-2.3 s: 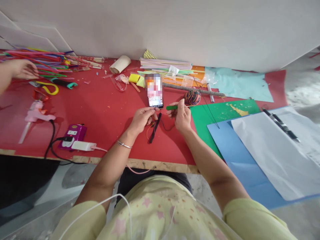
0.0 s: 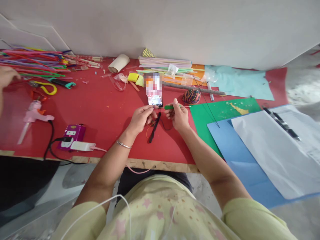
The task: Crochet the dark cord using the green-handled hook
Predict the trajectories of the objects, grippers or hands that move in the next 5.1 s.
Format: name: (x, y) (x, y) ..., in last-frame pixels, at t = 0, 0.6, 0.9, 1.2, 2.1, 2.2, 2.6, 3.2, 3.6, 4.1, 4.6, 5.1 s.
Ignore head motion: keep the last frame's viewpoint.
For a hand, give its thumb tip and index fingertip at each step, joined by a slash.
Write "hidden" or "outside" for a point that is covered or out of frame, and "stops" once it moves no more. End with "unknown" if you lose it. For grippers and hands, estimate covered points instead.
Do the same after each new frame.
green-handled crochet hook: (170, 107) (169, 108) (169, 108) (170, 107) (168, 109) (168, 109) (166, 108) (165, 109) (165, 109) (163, 110) stops
left hand: (154, 108)/(158, 108) (154, 108)/(158, 109) (154, 108)/(157, 108) (155, 109)/(157, 107) (156, 110)/(158, 107) (156, 110)/(158, 107) (155, 109)/(158, 106) (155, 109)/(156, 105) (155, 108)/(156, 104) (155, 107)/(153, 99) (152, 103)/(150, 97) (151, 109)/(152, 103)
right hand: (175, 99)/(169, 106) (175, 99)/(168, 107) (174, 99)/(169, 106) (176, 99)/(169, 106) (167, 105)/(164, 106) (167, 106)/(164, 106) (169, 105)/(165, 105) (167, 105)/(163, 105) (167, 105)/(163, 105) (164, 107)/(161, 107) (158, 110)/(156, 106) (160, 112)/(158, 106)

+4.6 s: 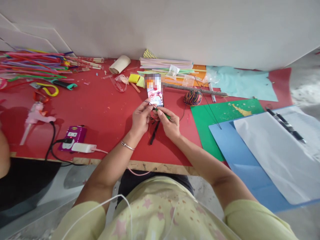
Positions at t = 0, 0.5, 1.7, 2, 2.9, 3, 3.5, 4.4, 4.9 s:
left hand: (153, 105)/(151, 99) (152, 111)/(153, 105) (148, 114)/(151, 109) (149, 113)/(151, 107) (147, 113)/(150, 108) (147, 113)/(150, 108) (146, 114)/(150, 109) (150, 112)/(150, 107) (149, 113)/(150, 107)
right hand: (159, 112)/(157, 107) (162, 113)/(159, 108) (161, 117)/(157, 113) (162, 114)/(158, 110) (161, 117)/(158, 113) (160, 117)/(157, 114) (160, 118)/(156, 115) (162, 116)/(159, 112) (162, 117)/(159, 113)

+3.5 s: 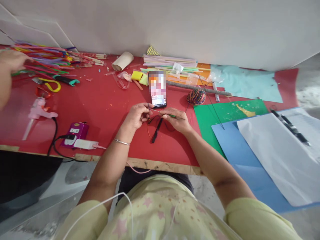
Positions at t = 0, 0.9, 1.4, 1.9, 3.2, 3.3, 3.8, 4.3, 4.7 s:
dark yarn cord: (153, 110) (156, 108) (155, 109) (154, 110) (158, 108) stops
left hand: (149, 112)/(153, 107) (154, 110)/(153, 105) (152, 111)/(153, 105) (150, 111)/(153, 105) (156, 109)/(155, 107) (156, 109)/(155, 107) (159, 108)/(157, 99) unknown
right hand: (163, 117)/(160, 113) (166, 115)/(162, 111) (165, 115)/(162, 112) (166, 115)/(162, 112) (169, 109)/(167, 106) (169, 109)/(166, 106) (167, 107)/(166, 105) stops

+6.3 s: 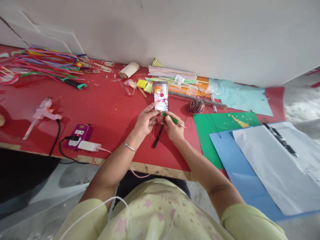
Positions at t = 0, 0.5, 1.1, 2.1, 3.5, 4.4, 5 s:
left hand: (159, 113)/(158, 103) (159, 115)/(160, 105) (157, 115)/(158, 108) (159, 115)/(159, 109) stops
right hand: (166, 117)/(165, 112) (169, 116)/(168, 113) (168, 119)/(167, 116) (174, 114)/(171, 114) (174, 114)/(171, 113) (172, 113)/(171, 112) (171, 113)/(170, 113)

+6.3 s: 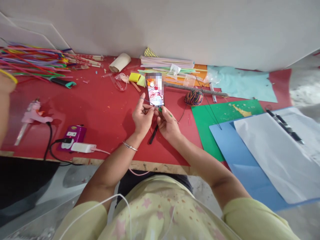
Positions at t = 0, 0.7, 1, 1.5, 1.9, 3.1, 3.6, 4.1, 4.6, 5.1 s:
green-handled crochet hook: (164, 112) (164, 112) (166, 112) (166, 112) (167, 112) (153, 97) (157, 100) (166, 109) stops
dark yarn cord: (155, 109) (154, 110) (154, 110) (154, 111) (153, 111) (142, 99) (145, 101) (155, 108) stops
left hand: (155, 107)/(145, 92) (152, 109)/(150, 95) (151, 110)/(151, 98) (150, 111)/(152, 100) (150, 111)/(152, 100) (142, 101)/(137, 89) (145, 103)/(140, 91) (154, 108)/(151, 96) stops
right hand: (162, 108)/(162, 107) (161, 109)/(161, 107) (162, 110)/(161, 108) (163, 111)/(162, 109) (163, 111)/(161, 109) (147, 97)/(147, 97) (150, 99)/(149, 99) (161, 108)/(159, 106) stops

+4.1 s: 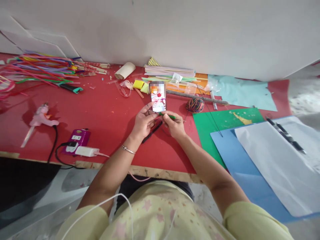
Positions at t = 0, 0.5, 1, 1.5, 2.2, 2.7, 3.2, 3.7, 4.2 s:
green-handled crochet hook: (169, 116) (169, 117) (170, 118) (169, 117) (170, 116) (170, 117) (170, 116) (160, 105) (166, 110)
dark yarn cord: (158, 115) (158, 115) (159, 116) (158, 115) (159, 116) (158, 116) (159, 116) (148, 107) (154, 110)
left hand: (158, 115)/(154, 104) (159, 116)/(155, 104) (158, 117)/(155, 103) (157, 116)/(154, 102) (159, 117)/(155, 102) (158, 117)/(155, 103) (158, 117)/(156, 104) (150, 108)/(144, 96) (153, 111)/(149, 98)
right hand: (164, 115)/(162, 113) (162, 116)/(163, 114) (163, 116)/(162, 114) (163, 116)/(161, 112) (165, 114)/(163, 113) (165, 114)/(163, 113) (165, 114)/(163, 113) (155, 104)/(153, 104) (159, 107)/(157, 108)

